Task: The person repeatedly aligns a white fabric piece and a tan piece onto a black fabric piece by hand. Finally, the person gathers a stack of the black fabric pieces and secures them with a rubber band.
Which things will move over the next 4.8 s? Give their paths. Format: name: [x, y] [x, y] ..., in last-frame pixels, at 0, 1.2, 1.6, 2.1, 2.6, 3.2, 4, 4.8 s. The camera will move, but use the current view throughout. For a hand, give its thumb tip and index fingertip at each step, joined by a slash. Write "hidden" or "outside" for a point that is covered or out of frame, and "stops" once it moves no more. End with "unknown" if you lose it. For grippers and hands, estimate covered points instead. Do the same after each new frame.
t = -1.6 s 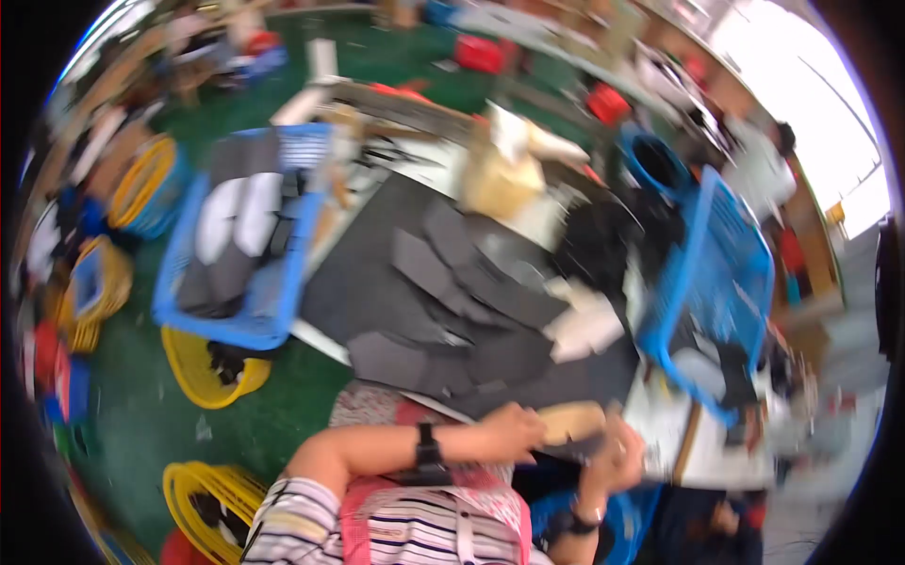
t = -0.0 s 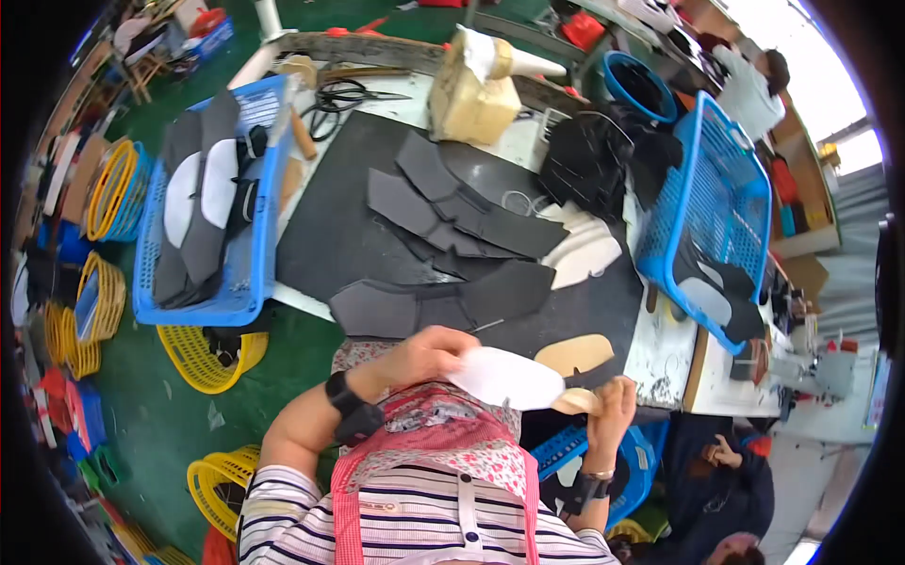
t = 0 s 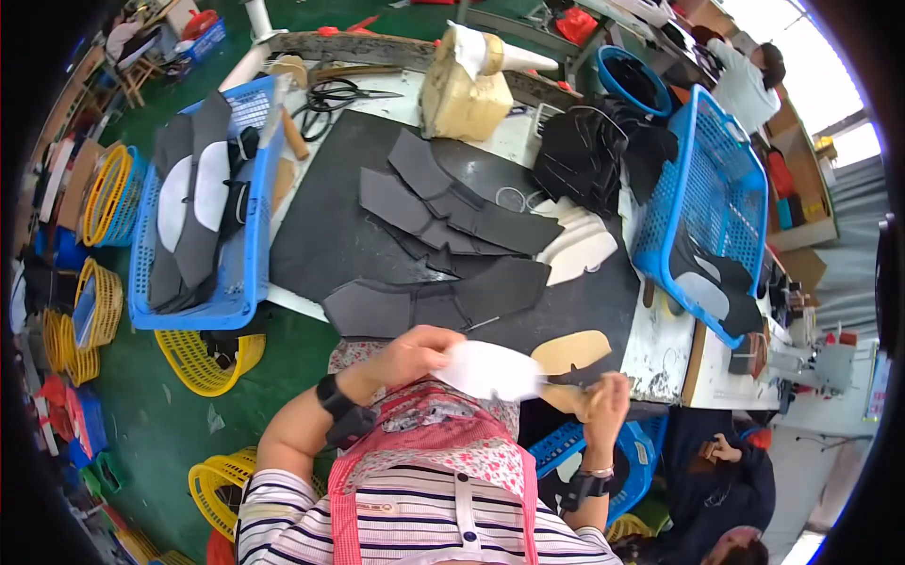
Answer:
black fabric shoe panel: [436, 299] [501, 288] [501, 296] hidden hidden hidden hidden hidden
black fabric shoe panel: [464, 205] [464, 205] [475, 219] [449, 309] [440, 307] stops
white oval fabric piece: [488, 371] [439, 317] [445, 319] hidden hidden hidden hidden hidden
white oval fabric piece: hidden hidden hidden hidden hidden hidden [554, 362] [631, 369]
tan oval backing piece: [571, 352] [571, 352] [573, 356] [565, 360] hidden hidden [603, 369] hidden
left hand: [449, 363]/[460, 365] [405, 318]/[388, 311] [450, 224]/[456, 207] [455, 346]/[465, 318] [552, 344]/[548, 345] [548, 346]/[544, 344] [519, 364]/[523, 359] [532, 366]/[522, 361]
right hand: [598, 390]/[597, 379] [463, 311]/[479, 310] [536, 376]/[555, 357] [544, 375]/[548, 360] [547, 346]/[547, 337] [531, 349]/[530, 339] [621, 369]/[615, 365] [645, 385]/[650, 368]

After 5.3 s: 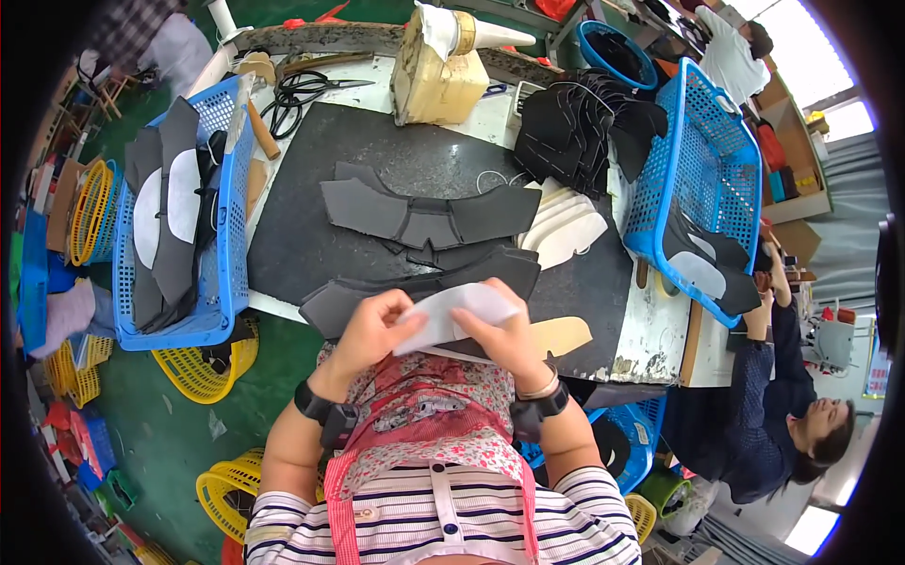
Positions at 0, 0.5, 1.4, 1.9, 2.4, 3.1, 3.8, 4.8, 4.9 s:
black fabric shoe panel: [417, 288] [468, 279] [487, 281] hidden hidden hidden hidden hidden hidden
black fabric shoe panel: [428, 220] [428, 220] [424, 220] [413, 295] [413, 295] [413, 295] [464, 277] [482, 278] [482, 278]
black fabric shoe panel: [427, 256] [427, 256] [427, 256] [427, 256] [427, 256] [427, 256] [427, 256] [437, 240] [436, 241]
white oval fabric piece: [452, 315] [413, 307] [422, 307] hidden hidden hidden hidden hidden hidden
white oval fabric piece: hidden hidden hidden hidden hidden [487, 372] [414, 300] stops
tan oval backing piece: [557, 336] [557, 336] [551, 338] [539, 338] [533, 342] [559, 392] hidden hidden hidden
left hand: [423, 322]/[411, 319] [394, 306]/[379, 305] [409, 249]/[426, 226] [492, 352]/[488, 341] [505, 363]/[501, 361] [453, 363]/[464, 359] [401, 311]/[383, 307] [401, 242]/[414, 221] [391, 236]/[408, 217]
right hand: [457, 318]/[464, 294] [434, 307]/[455, 308] [509, 360]/[518, 345] [518, 356]/[518, 343] [505, 370]/[507, 359] [582, 382]/[578, 377] [432, 303]/[446, 302] [537, 262]/[560, 226] [537, 266]/[559, 229]

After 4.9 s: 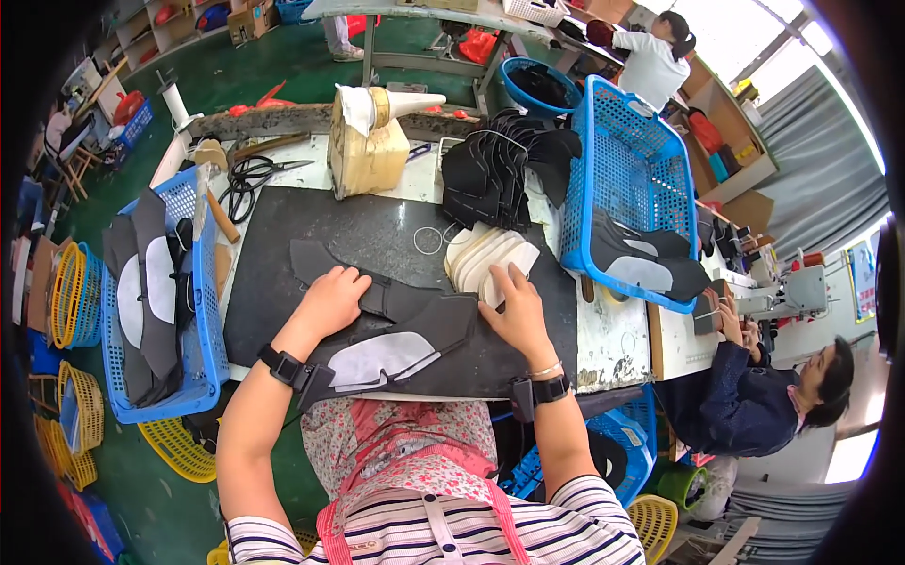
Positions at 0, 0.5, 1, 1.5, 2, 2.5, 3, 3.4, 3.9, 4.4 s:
black fabric shoe panel: [382, 297] [380, 336] [378, 342] [377, 345] [377, 345] [377, 345] [377, 345] [377, 345] [377, 345] [373, 333]
white oval fabric piece: hidden hidden hidden hidden hidden hidden hidden [480, 406] [466, 435] [380, 350]
tan oval backing piece: [511, 271] [532, 260] [508, 355] [520, 352] [580, 337] [499, 375] [500, 353] [533, 405] hidden hidden
left hand: [348, 300]/[360, 280] [382, 370]/[383, 342] [400, 376]/[391, 349] [467, 401]/[469, 383] [503, 387]/[498, 371] [484, 385]/[485, 382] [487, 394]/[478, 392] [450, 403]/[456, 409] [455, 454]/[459, 435] [361, 360]/[352, 362]
right hand: [485, 304]/[498, 265] [536, 296]/[540, 278] [519, 359]/[530, 347] [493, 363]/[499, 357] [572, 365]/[575, 356] [491, 391]/[491, 380] [488, 399]/[486, 391] [560, 382]/[554, 374] [471, 430]/[478, 415] [394, 343]/[401, 335]

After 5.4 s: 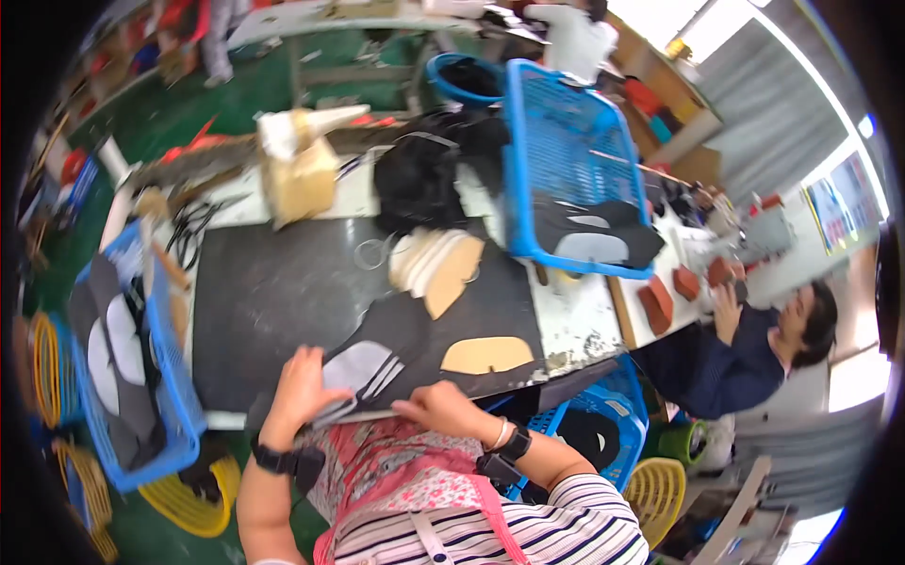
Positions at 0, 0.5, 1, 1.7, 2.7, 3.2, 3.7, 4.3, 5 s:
bundle of black fabric pieces: [421, 172] [421, 172] [421, 172] [421, 172] [421, 172] [421, 172] [421, 172] [426, 149] [340, 227]
white rubber band: [424, 137] [424, 137] [424, 137] [424, 137] [424, 137] [424, 137] [424, 137] [424, 137] [389, 228]
black fabric shoe panel: [371, 346] [431, 356] [595, 230] hidden hidden hidden hidden hidden hidden
white oval fabric piece: [356, 367] [436, 365] [594, 218] hidden hidden hidden hidden hidden hidden
black panel with white patch: hidden hidden hidden [568, 191] [568, 178] [570, 177] [557, 168] [603, 98] [630, 236]
left hand: [347, 394]/[320, 356] [437, 393]/[412, 339] [406, 385]/[394, 349] [401, 417]/[385, 389] [396, 406]/[378, 379] [406, 410]/[389, 384] [422, 260]/[412, 228] [410, 175]/[385, 126] [289, 281]/[297, 265]
right hand: [396, 411]/[418, 413] [431, 375]/[436, 338] [625, 243]/[644, 247] [573, 262]/[588, 250] [588, 208]/[585, 203] [582, 213]/[581, 212] [568, 193]/[569, 192] [587, 143]/[591, 131] [508, 330]/[514, 309]

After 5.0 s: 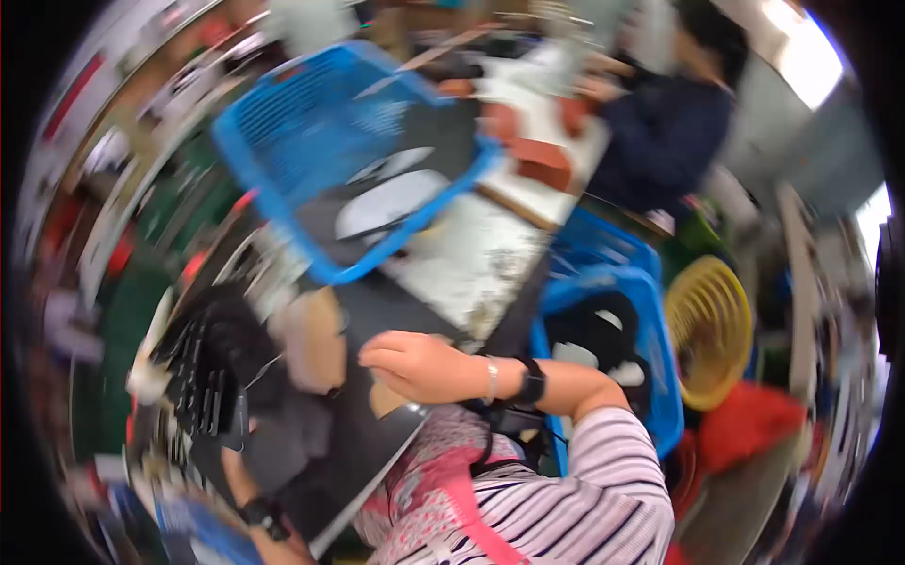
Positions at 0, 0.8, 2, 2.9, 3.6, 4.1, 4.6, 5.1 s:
bundle of black fabric pieces: [233, 381] [290, 467] [335, 509] [326, 478] [256, 495] [221, 488] [220, 493] [215, 492]
white rubber band: [242, 364] [311, 451] hidden hidden hidden hidden hidden hidden
left hand: [243, 456]/[237, 439] [315, 492]/[320, 475] [364, 525]/[347, 495] [390, 506]/[369, 472] [293, 488]/[239, 462] [238, 440]/[215, 428] [295, 451]/[241, 446] [225, 472]/[224, 465]
right hand: [366, 372]/[349, 356] [314, 451]/[326, 436] [363, 475]/[368, 453] [210, 403]/[220, 398] [281, 458]/[280, 451] [261, 478]/[254, 474] [247, 439]/[221, 421] [224, 417]/[222, 410]

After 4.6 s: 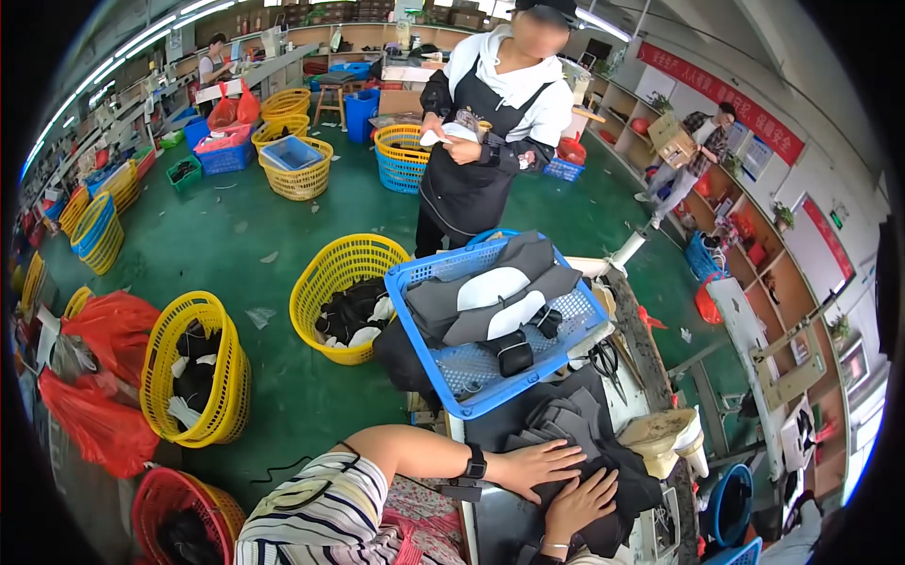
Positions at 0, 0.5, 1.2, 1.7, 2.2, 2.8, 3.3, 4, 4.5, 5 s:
left hand: [536, 503]/[579, 472] [577, 439]/[580, 442] [543, 515]/[566, 504] [541, 501]/[565, 496] [537, 511]/[564, 500] [533, 515]/[562, 503] [535, 516]/[548, 507] [567, 436]/[552, 459] [572, 443]/[560, 465] [564, 448]/[550, 469]
right hand: [578, 480]/[605, 472] [603, 472]/[607, 474] [576, 513]/[586, 507] [558, 505]/[582, 499] [598, 499]/[603, 498] [627, 490]/[627, 487] [563, 520]/[565, 524] [647, 539]/[628, 554] [650, 545]/[629, 561] [645, 548]/[624, 564]

